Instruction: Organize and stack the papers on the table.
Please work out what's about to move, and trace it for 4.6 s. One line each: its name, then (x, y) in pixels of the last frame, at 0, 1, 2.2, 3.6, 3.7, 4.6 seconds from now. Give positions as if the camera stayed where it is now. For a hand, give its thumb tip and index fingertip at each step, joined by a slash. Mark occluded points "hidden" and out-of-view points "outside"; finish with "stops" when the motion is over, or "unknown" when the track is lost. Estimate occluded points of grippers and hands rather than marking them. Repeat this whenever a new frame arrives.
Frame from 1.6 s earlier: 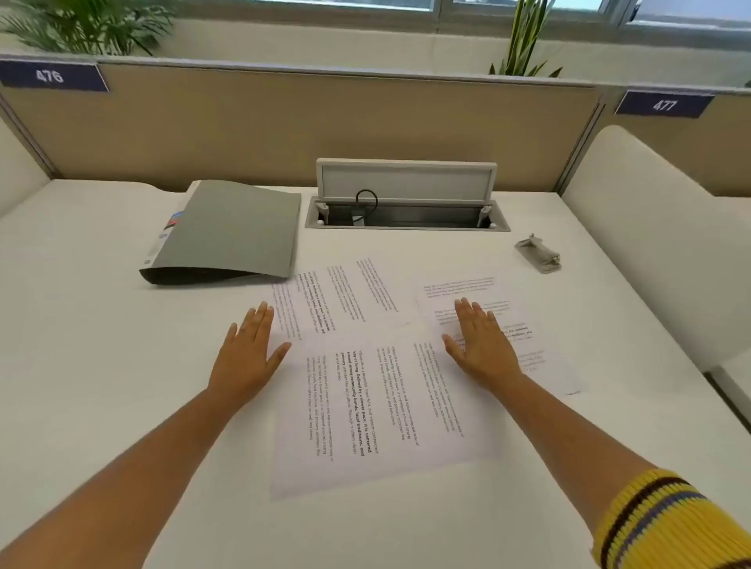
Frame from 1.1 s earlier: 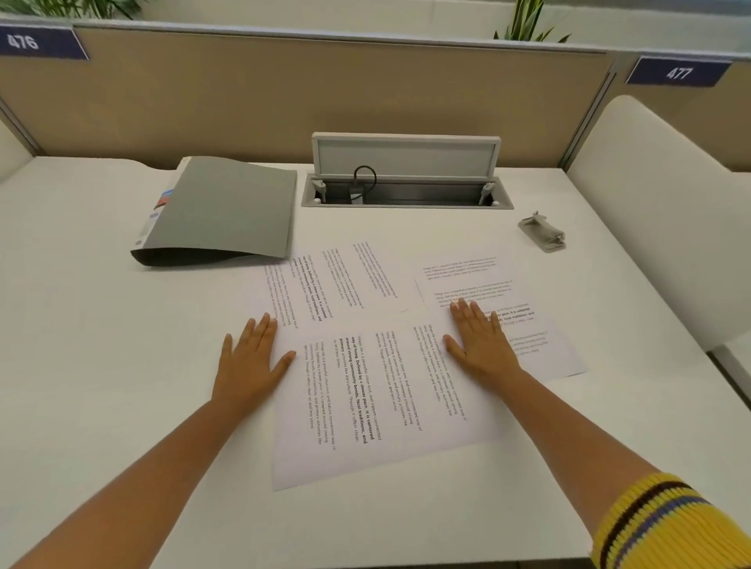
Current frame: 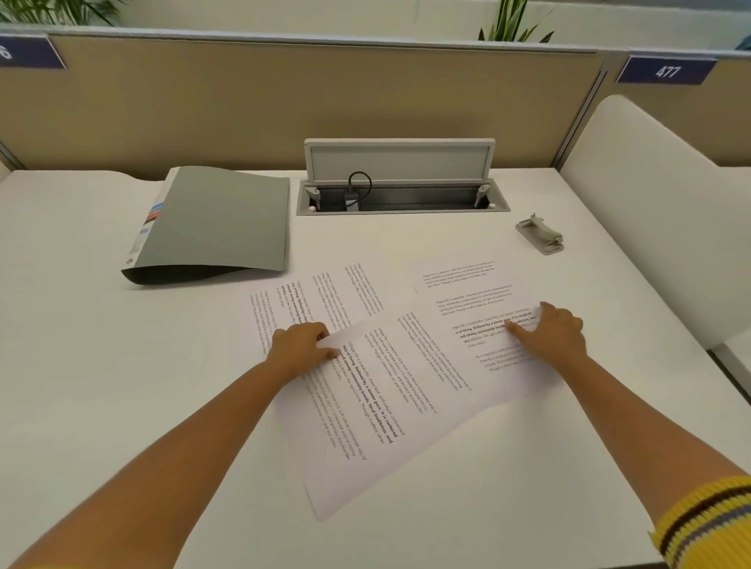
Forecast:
printed white paper sheet: (378, 397) (373, 350) (379, 359) hidden hidden hidden
printed white paper sheet: (483, 323) (512, 253) (395, 327) (470, 282) (469, 294) (420, 356)
printed white paper sheet: (315, 305) (315, 305) (315, 305) (309, 326) (308, 326) (369, 316)
left hand: (339, 350)/(326, 342) (322, 334)/(326, 331) (344, 327)/(349, 313) (290, 395)/(287, 332) (281, 399)/(284, 332) (360, 343)/(347, 322)
right hand: (507, 324)/(543, 309) (522, 259)/(537, 245) (452, 327)/(470, 320) (517, 306)/(519, 293) (519, 317)/(519, 304) (468, 357)/(477, 344)

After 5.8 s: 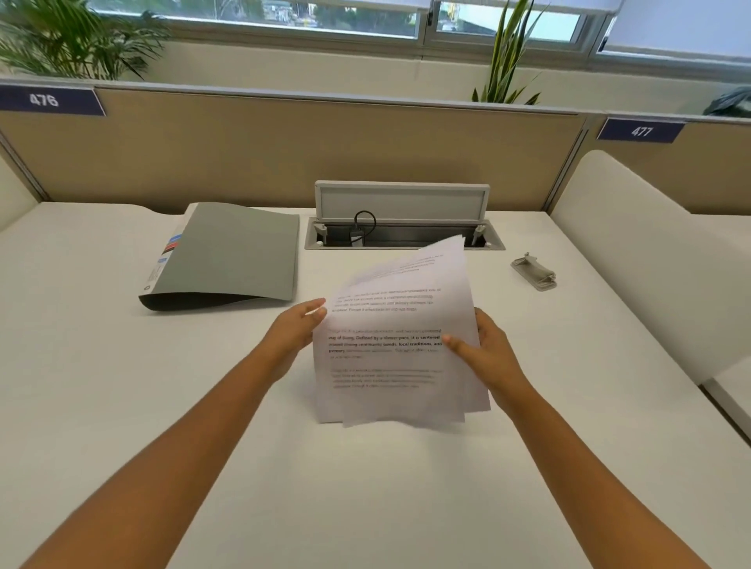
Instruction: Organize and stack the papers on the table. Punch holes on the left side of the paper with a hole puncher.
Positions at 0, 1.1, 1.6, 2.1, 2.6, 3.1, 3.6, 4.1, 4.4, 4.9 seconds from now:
printed white paper sheet: (393, 340) (402, 293) (401, 294) (387, 311) (394, 343) (398, 339) (399, 339) (402, 344) (402, 360) (402, 382)
small grey hole punch: (534, 271) (534, 271) (534, 271) (534, 271) (534, 271) (534, 271) (527, 266) (518, 294) (485, 310) (381, 380)
left hand: (330, 308)/(330, 303) (354, 276)/(353, 255) (345, 313)/(351, 301) (337, 331)/(344, 327) (339, 351)/(347, 357) (343, 341)/(348, 356) (343, 337)/(350, 353) (345, 347)/(350, 360) (344, 366)/(354, 375) (348, 360)/(343, 379)
right hand: (443, 334)/(445, 312) (461, 289)/(462, 274) (458, 332)/(448, 324) (455, 353)/(447, 343) (461, 349)/(463, 351) (526, 283)/(537, 275) (532, 264)/(542, 260) (516, 279)/(525, 279) (487, 297)/(488, 297) (380, 364)/(386, 354)

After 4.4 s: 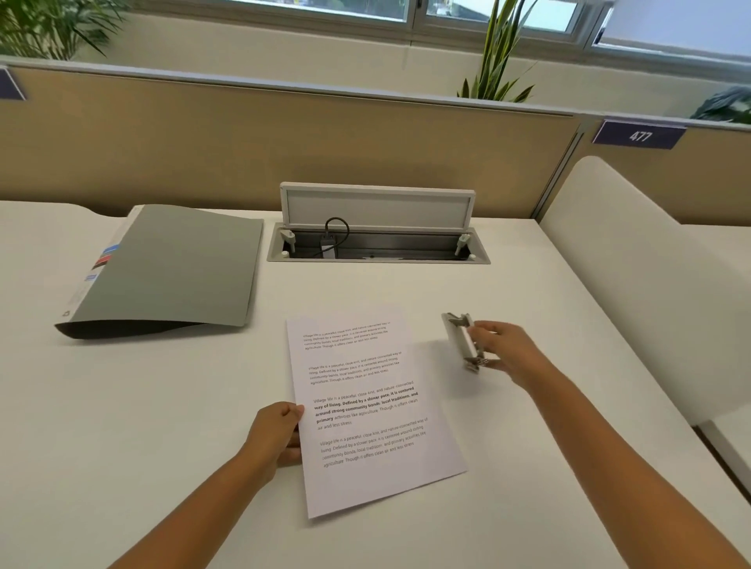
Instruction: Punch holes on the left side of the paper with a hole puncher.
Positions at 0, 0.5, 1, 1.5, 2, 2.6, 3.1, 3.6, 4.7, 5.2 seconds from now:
printed white paper sheet: (366, 405) (363, 438) (372, 438) (374, 430) (379, 422) (369, 429) (362, 434) (363, 446) (358, 450) (355, 445)
small grey hole punch: (464, 341) (337, 435) (302, 472) (302, 463) (281, 463) (271, 442) (282, 430) (285, 424) (282, 425) (281, 429)
left hand: (299, 410)/(310, 421) (298, 414)/(295, 431) (312, 438)/(324, 435) (298, 432)/(310, 434) (282, 432)/(297, 433) (261, 406)/(285, 416) (276, 392)/(289, 407) (279, 394)/(267, 410) (271, 391)/(254, 410) (267, 366)/(249, 367)
right hand: (466, 329)/(468, 326) (336, 419)/(345, 401) (294, 459)/(308, 427) (435, 408)/(442, 426) (445, 409)/(438, 407) (434, 407)/(429, 407) (426, 423)/(420, 418) (423, 432)/(419, 426) (437, 421)/(438, 447) (412, 392)/(406, 372)

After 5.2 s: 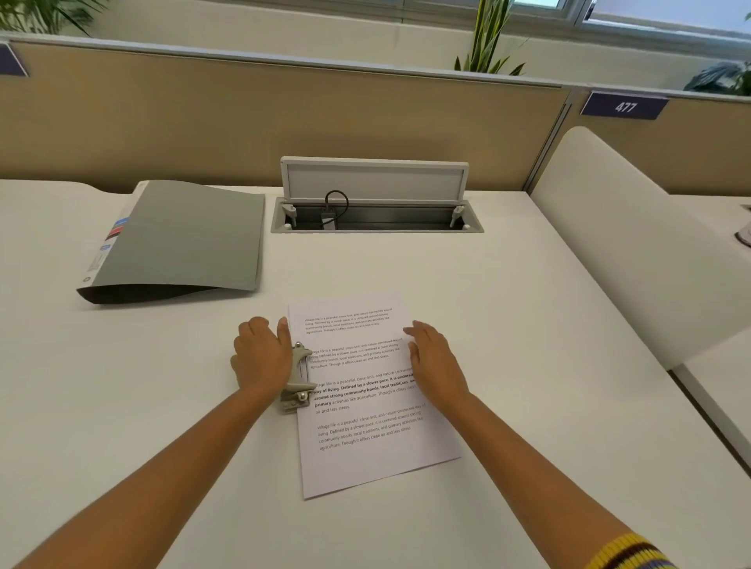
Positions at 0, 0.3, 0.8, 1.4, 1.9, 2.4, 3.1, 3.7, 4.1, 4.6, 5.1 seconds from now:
printed white paper sheet: (365, 388) (365, 388) (365, 388) (365, 388) (365, 388) (365, 388) (368, 394) (381, 385) (462, 367) (506, 362) (510, 362)
small grey hole punch: (295, 378) (294, 377) (295, 376) (296, 376) (298, 372) (292, 375) (283, 384) (246, 362) (300, 361) (332, 353) (388, 330)
left hand: (281, 320)/(263, 324) (286, 328)/(271, 321) (279, 338)/(265, 326) (279, 343)/(265, 330) (293, 337)/(280, 356) (280, 349)/(274, 368) (271, 350)/(278, 367) (230, 331)/(237, 342) (282, 333)/(293, 342) (312, 330)/(323, 338) (370, 316)/(381, 322)
right hand: (413, 342)/(408, 327) (385, 353)/(396, 325) (380, 354)/(393, 327) (380, 356)/(393, 327) (382, 353)/(396, 327) (379, 379)/(393, 342) (383, 383)/(390, 345) (398, 377)/(405, 340) (478, 362)/(484, 331) (522, 349)/(524, 323) (398, 330)/(393, 330)

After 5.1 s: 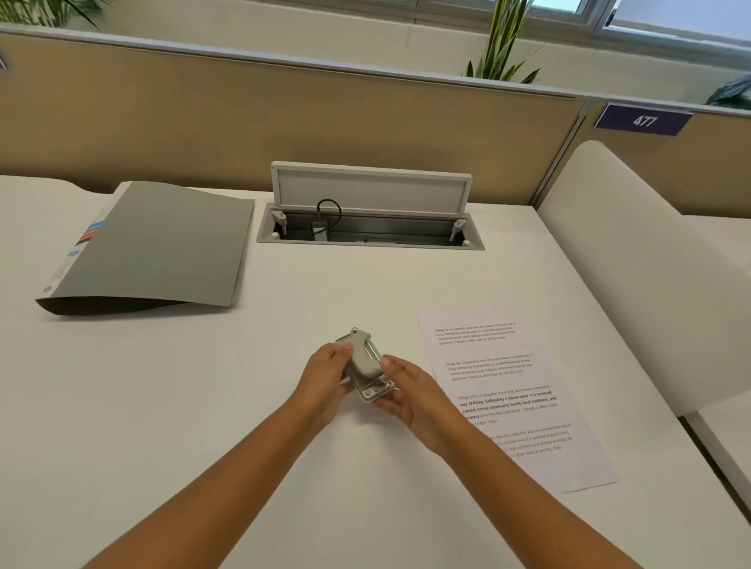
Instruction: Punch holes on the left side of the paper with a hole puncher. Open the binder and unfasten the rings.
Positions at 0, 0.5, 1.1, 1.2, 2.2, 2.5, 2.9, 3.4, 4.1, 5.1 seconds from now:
small grey hole punch: (365, 365) (461, 283) (505, 243) stops
grey ring binder: (156, 248) (156, 248) (156, 248) (156, 248) (156, 248) (156, 248) (166, 257) (230, 301) (246, 374) (226, 409)
left hand: (349, 345)/(361, 352) (354, 343)/(349, 314) (353, 342)/(348, 316) (353, 343)/(348, 318) (182, 355)/(187, 347) (144, 322)/(155, 287) (131, 328)/(138, 300) (161, 413)/(191, 349) (133, 425)/(152, 425) (197, 434)/(189, 451)
right hand: (378, 363)/(374, 359) (473, 280)/(467, 283) (518, 234)/(517, 246) (519, 232)/(530, 241) (339, 351)/(345, 321) (323, 380)/(334, 351) (324, 378)/(335, 352) (338, 383)/(344, 355) (301, 400)/(312, 368) (259, 402)/(260, 399)

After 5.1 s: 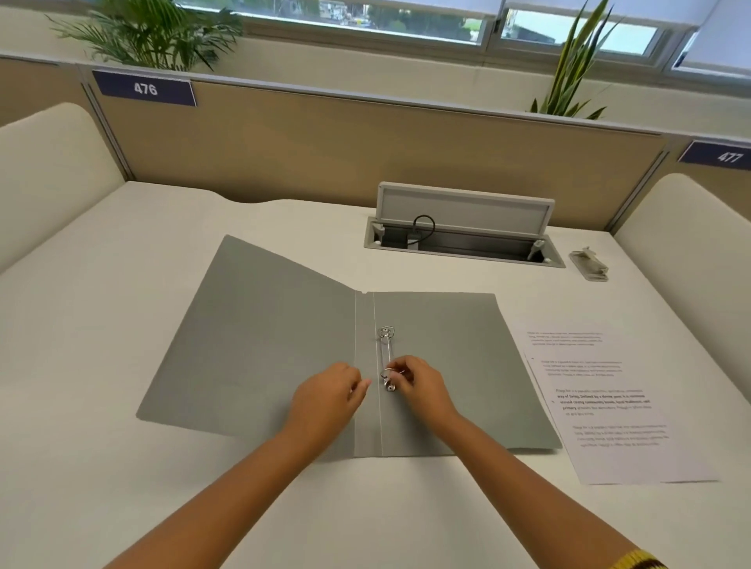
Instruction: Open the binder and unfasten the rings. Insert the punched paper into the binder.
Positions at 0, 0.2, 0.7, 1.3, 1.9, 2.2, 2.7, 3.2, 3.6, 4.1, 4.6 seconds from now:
printed white paper sheet: (598, 399) (598, 399) (598, 399) (598, 399) (598, 399) (592, 397) (590, 395) (609, 359) (543, 311) (489, 312) (482, 303)
left hand: (368, 380)/(351, 396) (379, 383)/(380, 371) (387, 379)/(390, 380) (396, 385)/(394, 355) (411, 399)/(403, 345) (410, 400)/(403, 347) (411, 392)/(404, 343) (429, 365)/(425, 337) (464, 333)/(444, 316) (434, 301)/(441, 296) (422, 279)/(431, 282)
right hand: (391, 371)/(389, 370) (395, 379)/(391, 376) (396, 375)/(395, 377) (400, 376)/(399, 369) (594, 384)/(632, 377) (598, 393)/(659, 393) (599, 387)/(625, 385) (612, 350)/(627, 346) (563, 319)/(559, 299) (520, 327)/(540, 303) (539, 318)/(537, 306)

